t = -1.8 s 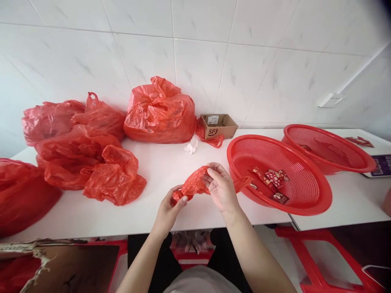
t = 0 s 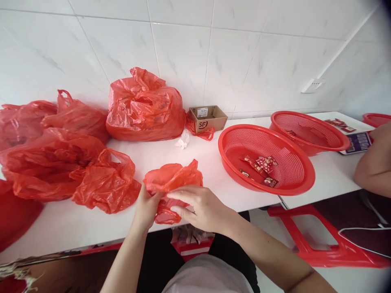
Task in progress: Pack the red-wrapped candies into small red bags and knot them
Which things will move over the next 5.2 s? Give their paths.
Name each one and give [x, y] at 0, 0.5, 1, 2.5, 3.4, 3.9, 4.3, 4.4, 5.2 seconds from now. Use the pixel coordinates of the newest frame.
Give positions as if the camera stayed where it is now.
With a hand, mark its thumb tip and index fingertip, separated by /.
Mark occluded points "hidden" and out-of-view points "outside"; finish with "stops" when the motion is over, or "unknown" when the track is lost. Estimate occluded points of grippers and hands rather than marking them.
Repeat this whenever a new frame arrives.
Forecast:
small red plastic bag: [173, 182] [171, 190] [178, 185] [192, 223] [202, 213] [200, 199] [194, 200] [193, 200] [194, 204]
red candy packet with round dot pattern: [266, 164] [266, 164] [266, 164] [266, 164] [266, 164] [266, 164] [251, 164] [251, 163] [225, 184]
left hand: [166, 187]/[161, 180] [134, 191]/[133, 179] [180, 202]/[187, 198] [169, 202]/[170, 190] [182, 189]/[181, 180] [177, 203]/[176, 183] unknown
right hand: [174, 210]/[162, 200] [213, 193]/[200, 190] [192, 188]/[186, 195] [239, 152]/[235, 146] [200, 199]/[185, 195] [239, 150]/[229, 141] [259, 172]/[251, 164] [254, 169]/[247, 163] [204, 184]/[196, 179]

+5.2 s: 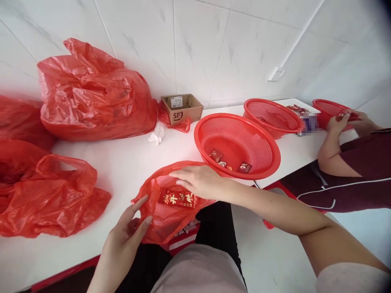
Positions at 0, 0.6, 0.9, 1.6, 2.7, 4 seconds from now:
red candy packet with round dot pattern: [200, 180] [173, 209] stops
small red and gold candy packet: [216, 155] [214, 155] [214, 135] [181, 188] stops
dark red candy packet with white emblem: [245, 167] [245, 167] [245, 167] [245, 167] [200, 162] [178, 193]
left hand: [152, 216]/[144, 198] [151, 211]/[144, 193] [146, 213]/[139, 192] [143, 207]/[136, 187] [147, 206]/[137, 187] [148, 207]/[135, 188]
right hand: [179, 183]/[169, 178] [216, 163]/[209, 154] [212, 139]/[213, 140] [192, 195]/[184, 194] [203, 166]/[199, 166] [232, 175]/[228, 171]

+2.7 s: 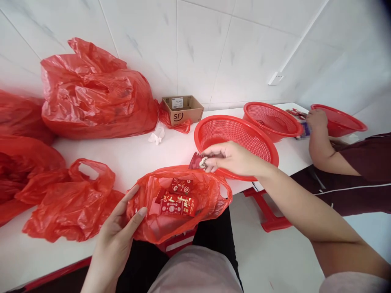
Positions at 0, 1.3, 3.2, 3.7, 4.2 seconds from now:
small red plastic bag: [176, 203] [175, 204] [172, 208] [173, 212] [165, 198]
dark red candy packet with white emblem: [199, 162] [177, 192] hidden hidden hidden
small red candy packet with white emblem: hidden [226, 169] [187, 198] [186, 199] hidden
left hand: [146, 204]/[136, 185] [147, 206]/[134, 186] [146, 208]/[133, 187] [131, 229]/[123, 225] unknown
right hand: [203, 166]/[199, 166] [230, 176]/[227, 172] [197, 197]/[186, 196] [229, 200]/[221, 185] [208, 97]/[208, 92]

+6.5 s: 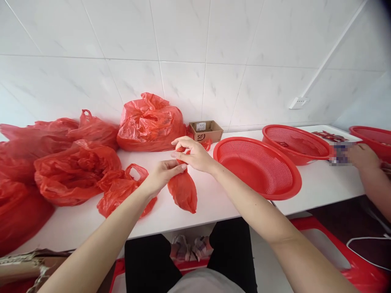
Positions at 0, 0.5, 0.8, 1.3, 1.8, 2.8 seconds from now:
small red plastic bag: [183, 190] [180, 202] [183, 205] [178, 201] [189, 190] [175, 191]
left hand: [186, 166]/[184, 169] [180, 156]/[179, 169] [180, 158]/[179, 172] [180, 165]/[184, 168] [182, 178]/[180, 177] [176, 173]/[175, 166]
right hand: [171, 154]/[178, 155] [166, 194]/[167, 174] [168, 199]/[170, 197] [193, 144]/[187, 159] [191, 163]/[190, 167] [181, 174]/[181, 172]

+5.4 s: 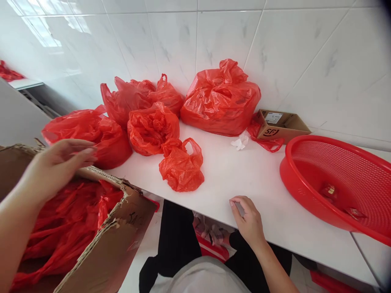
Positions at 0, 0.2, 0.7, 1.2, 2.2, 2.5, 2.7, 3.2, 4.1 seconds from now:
small red plastic bag: [181, 168] [181, 168] [216, 180] [239, 177] [257, 194] [231, 209] [235, 205] [243, 204] [261, 218]
left hand: [97, 153]/[97, 148] [163, 163]/[160, 156] [206, 171]/[205, 161] [216, 170]/[214, 158] [210, 175]/[211, 171] unknown
right hand: [233, 204]/[231, 203] [234, 204]/[231, 204] [241, 192]/[239, 185] [240, 186]/[240, 178] [251, 208]/[235, 195] [266, 229]/[245, 205] [262, 231]/[240, 207] [277, 236]/[248, 213] [321, 191]/[312, 175]

